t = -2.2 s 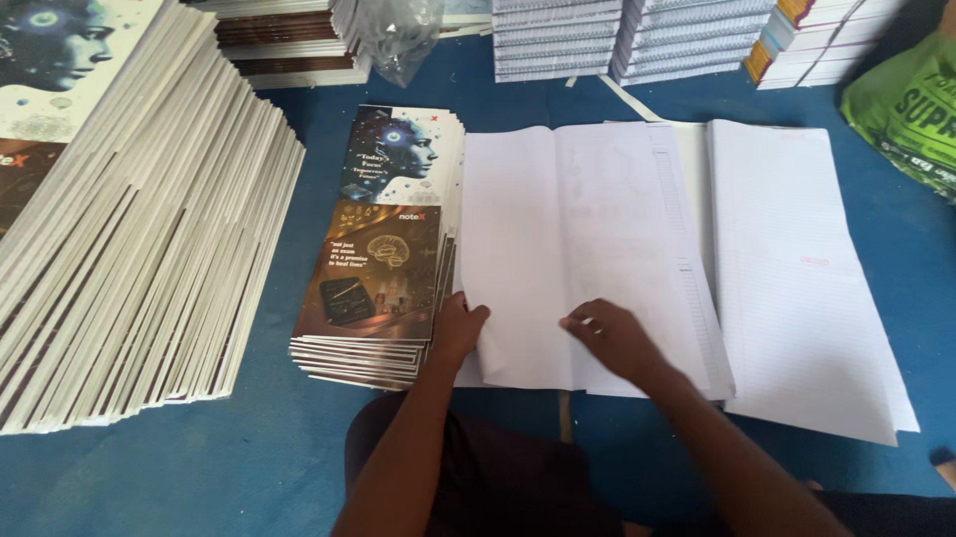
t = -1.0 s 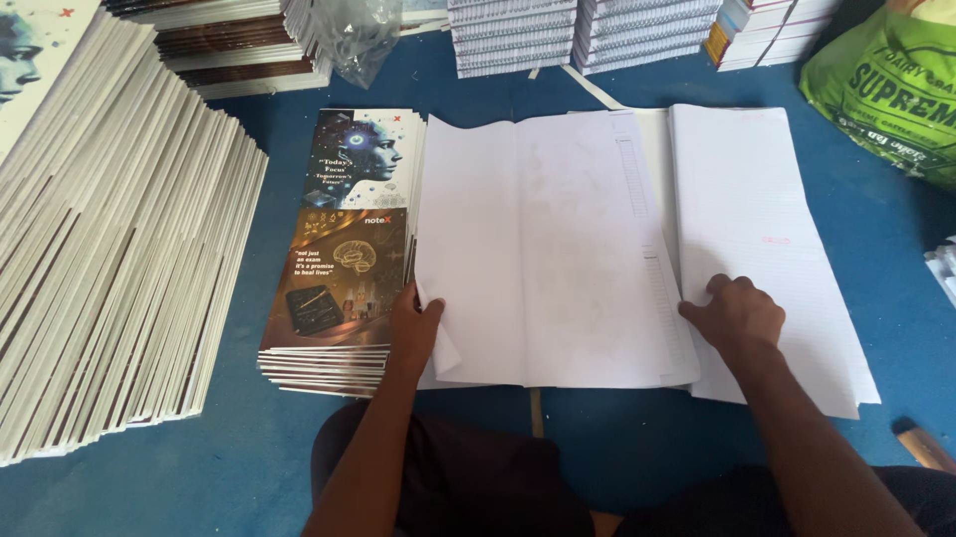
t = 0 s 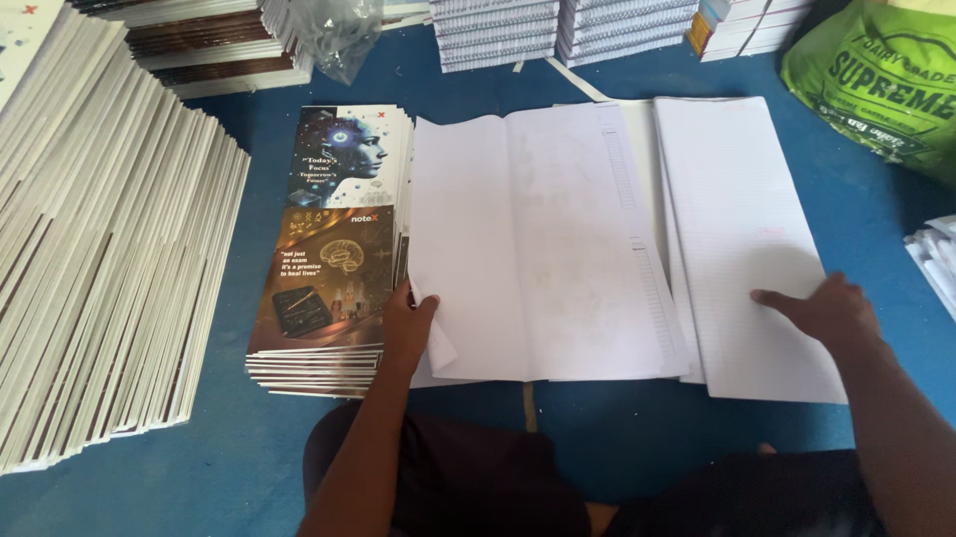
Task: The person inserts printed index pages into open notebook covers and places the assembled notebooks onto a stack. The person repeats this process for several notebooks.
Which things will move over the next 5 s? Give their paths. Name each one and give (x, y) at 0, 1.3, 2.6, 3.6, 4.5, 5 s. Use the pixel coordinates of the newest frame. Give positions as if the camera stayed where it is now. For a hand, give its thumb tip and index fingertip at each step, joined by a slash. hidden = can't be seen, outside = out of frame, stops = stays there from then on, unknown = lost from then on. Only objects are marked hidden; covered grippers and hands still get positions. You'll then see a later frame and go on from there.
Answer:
printed index sheet: (523, 246) (519, 249) (546, 221) (566, 246) (555, 230) (554, 228)
folded bundle of ruled pages: (742, 242) (737, 221) (611, 239) hidden hidden hidden
left hand: (435, 299)/(430, 284) (444, 302)/(435, 263) (580, 292)/(573, 262) (498, 257)/(474, 247) (481, 230)/(476, 215) (481, 225)/(486, 203)
right hand: (753, 300)/(828, 295) (785, 243)/(799, 230) (615, 260)/(614, 253) (610, 262)/(608, 251) (604, 262)/(600, 240) (600, 262)/(595, 241)

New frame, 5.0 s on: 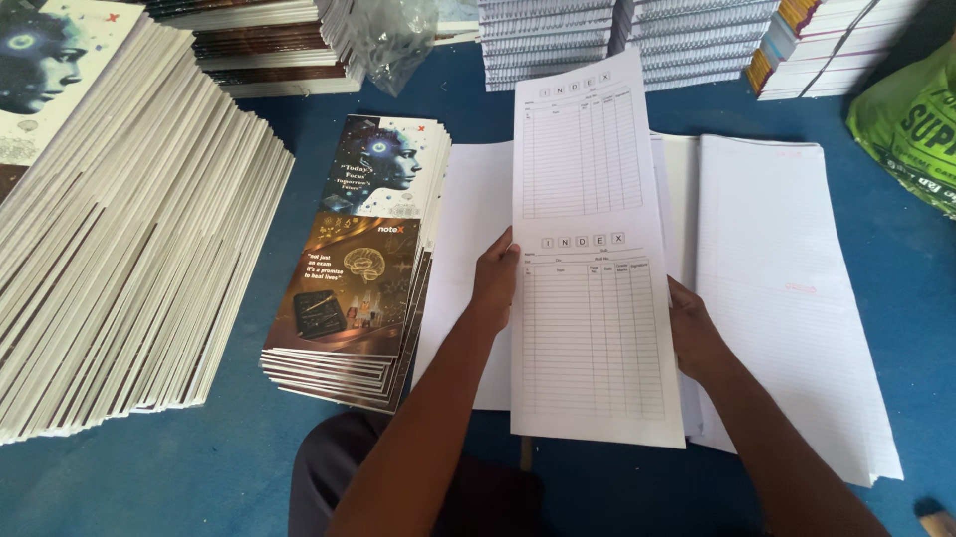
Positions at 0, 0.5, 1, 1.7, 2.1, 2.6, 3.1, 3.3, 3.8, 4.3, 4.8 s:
printed index sheet: (590, 257) (595, 252) (594, 251) (601, 233) (613, 238) (616, 252) (614, 285) (615, 281) (614, 285) stops
left hand: (515, 247)/(523, 224) (524, 246)/(526, 228) (528, 244)/(531, 238) (547, 227)/(545, 206) (563, 223)/(564, 201) (566, 243)/(559, 227) (566, 272)/(558, 261) (562, 277)/(558, 274) (565, 331)/(552, 303) (551, 327)/(541, 318) (405, 301)/(390, 294)
right hand: (635, 298)/(632, 275) (635, 296)/(631, 274) (634, 303)/(628, 284) (668, 268)/(637, 272) (704, 269)/(654, 281) (654, 295)/(656, 291) (648, 310)/(655, 293) (653, 307)/(658, 295) (646, 309)/(654, 312) (645, 321)/(653, 307) (645, 324)/(653, 310)

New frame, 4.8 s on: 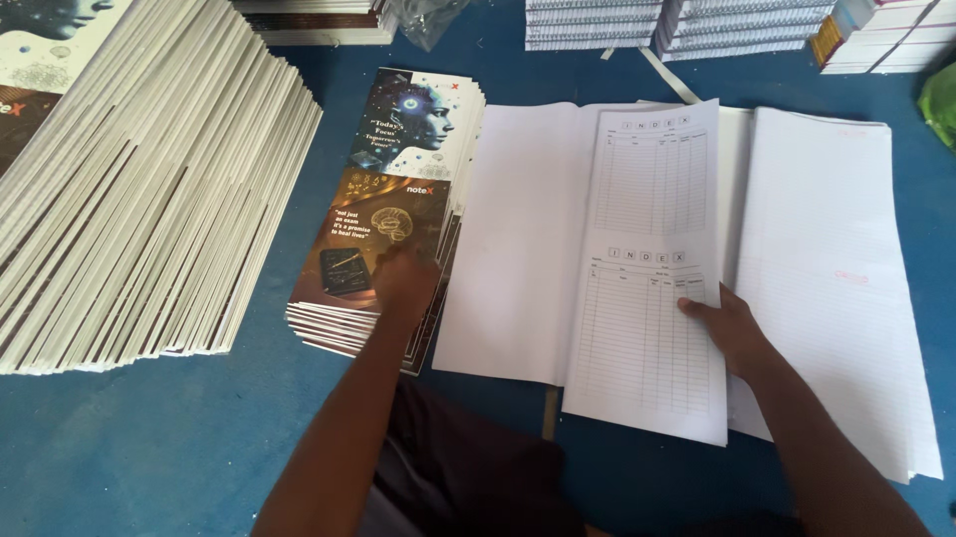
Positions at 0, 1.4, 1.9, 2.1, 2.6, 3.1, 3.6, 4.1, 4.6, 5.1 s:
printed index sheet: (651, 265) (671, 253) (759, 245) (773, 239) (739, 229) (717, 237) (732, 249) (740, 242) hidden hidden
printed noteX notebook cover: (396, 180) (522, 199) (580, 220) (584, 216) (582, 213) (618, 214) (655, 221) (653, 213) (639, 209) (637, 210)
left hand: (432, 263)/(417, 255) (527, 260)/(523, 263) (614, 295)/(606, 308) (619, 285)/(607, 307) (620, 299)/(613, 304) (650, 317)/(639, 318) (689, 343)/(671, 341) (577, 242)/(553, 208) (559, 237)/(554, 204) (558, 241)/(553, 208)
right hand: (681, 302)/(689, 288) (705, 290)/(713, 271) (795, 285)/(803, 266) (804, 280)/(808, 261) (768, 271)/(778, 248) (716, 273)/(720, 255) (699, 282)/(698, 262) (707, 276)/(705, 257) (697, 272)/(692, 253) (697, 273)/(691, 254)

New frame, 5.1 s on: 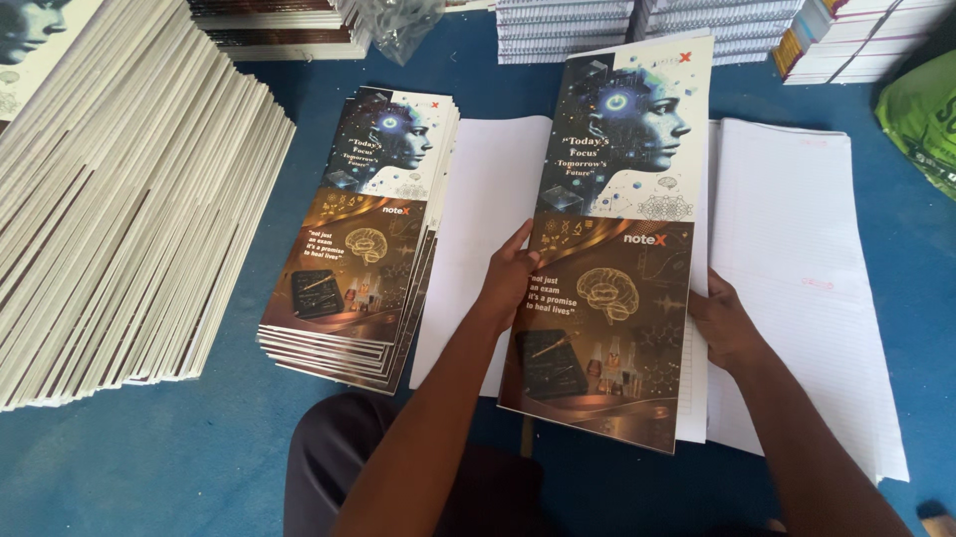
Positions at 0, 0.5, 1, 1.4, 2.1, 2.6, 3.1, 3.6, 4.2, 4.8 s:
printed noteX notebook cover: (612, 224) (614, 222) (618, 219) (629, 214) (634, 218) (613, 255) (614, 256) (606, 248) (609, 255) (622, 255)
left hand: (536, 255)/(530, 222) (536, 253)/(531, 218) (539, 255)/(534, 222) (548, 254)/(545, 220) (570, 264)/(550, 220) (563, 294)/(544, 256) (561, 296)/(544, 260) (553, 293)/(540, 260) (555, 296)/(541, 262) (565, 288)/(553, 250)
right hand: (672, 285)/(666, 265) (672, 288)/(668, 263) (668, 294)/(664, 267) (663, 309)/(660, 286) (662, 314)/(658, 296) (661, 309)/(650, 292) (666, 314)/(663, 301) (654, 292)/(649, 279) (678, 284)/(649, 288) (662, 305)/(664, 300)

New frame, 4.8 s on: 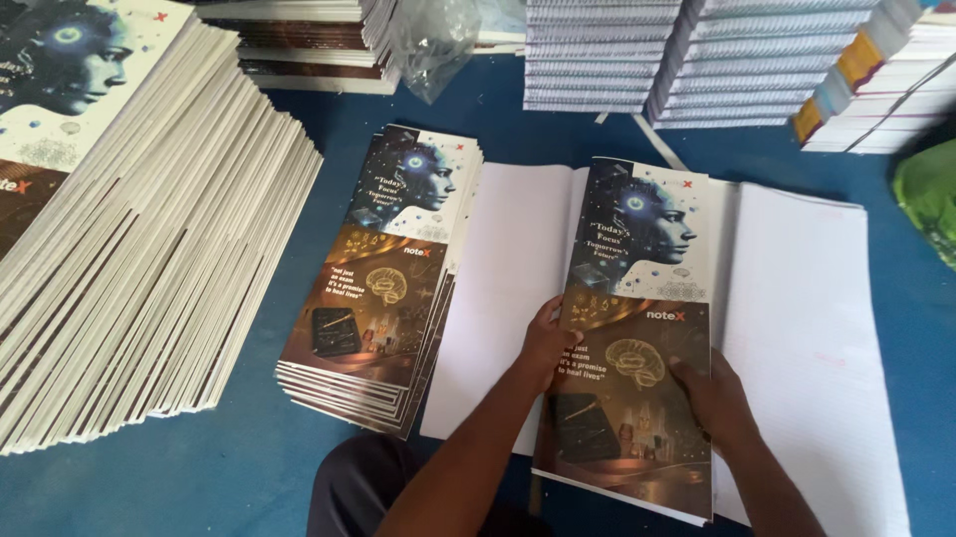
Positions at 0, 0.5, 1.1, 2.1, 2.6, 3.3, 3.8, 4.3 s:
printed noteX notebook cover: (636, 307) (596, 270) (326, 193) (74, 196) (78, 196) (85, 195) (68, 195) (54, 195)
left hand: (579, 336)/(567, 297) (524, 282)/(529, 243) (181, 203)/(202, 150) outside outside outside outside outside
right hand: (676, 360)/(678, 354) (645, 341)/(634, 332) (311, 274)/(319, 260) (2, 262)/(48, 255) outside/(42, 263) outside/(19, 213) outside/(22, 213) (86, 203)/(173, 161)

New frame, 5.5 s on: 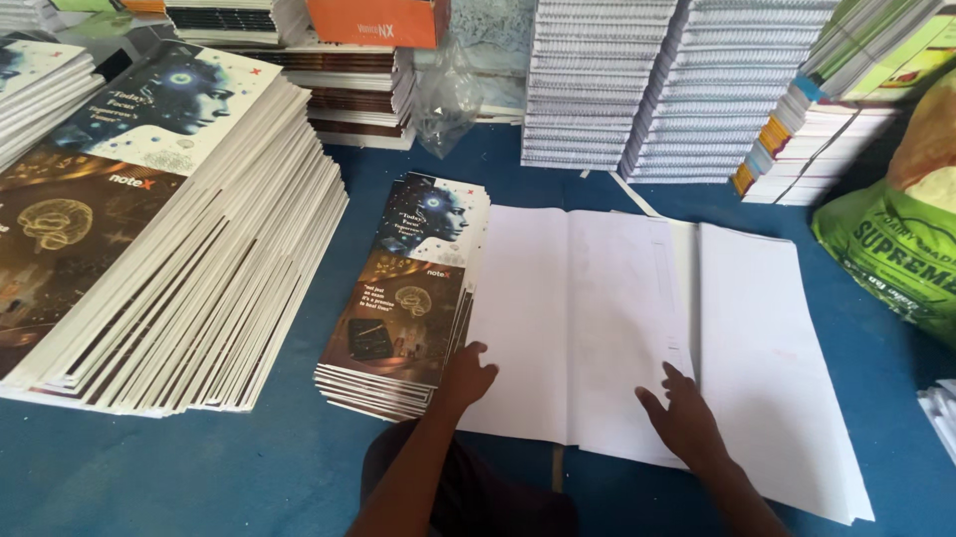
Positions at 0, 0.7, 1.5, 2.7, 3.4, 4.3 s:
left hand: (495, 366)/(483, 345) (481, 378)/(452, 362) (471, 372)/(471, 346) (480, 351)/(474, 357) (490, 355)/(489, 350) (491, 350)/(490, 343)
right hand: (638, 391)/(668, 365) (637, 422)/(671, 392) (641, 425)/(672, 398) (642, 428)/(668, 403) (653, 416)/(673, 393) (694, 403)/(738, 404)

